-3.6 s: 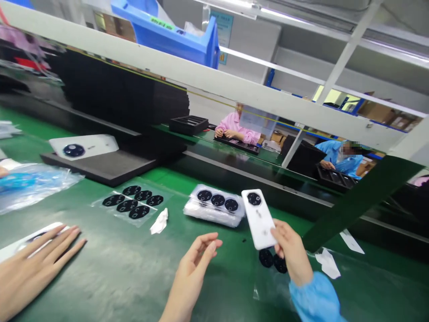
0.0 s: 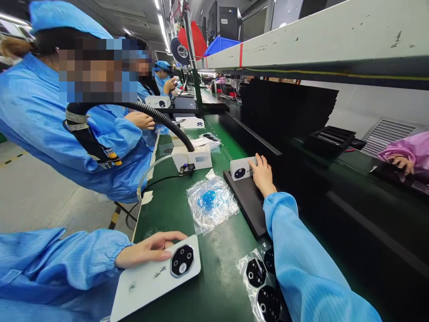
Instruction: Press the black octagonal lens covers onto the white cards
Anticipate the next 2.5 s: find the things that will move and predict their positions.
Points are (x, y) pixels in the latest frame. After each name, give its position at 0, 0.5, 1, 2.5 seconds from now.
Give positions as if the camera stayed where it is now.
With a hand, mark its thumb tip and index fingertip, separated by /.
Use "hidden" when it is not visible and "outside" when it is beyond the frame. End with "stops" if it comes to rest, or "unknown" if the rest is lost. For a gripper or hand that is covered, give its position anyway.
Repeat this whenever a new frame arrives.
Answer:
stack of white cards: (243, 168) (246, 170) (311, 198) hidden
right hand: (257, 171)/(249, 162) (252, 177)/(252, 172) (330, 195)/(325, 194) unknown

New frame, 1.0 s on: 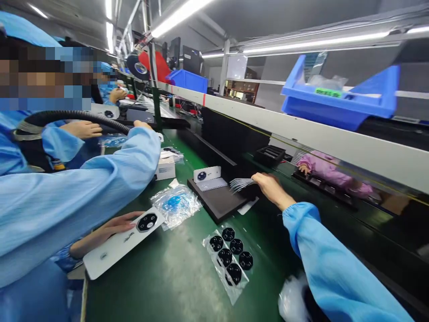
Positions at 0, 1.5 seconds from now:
left hand: outside/(288, 321) outside

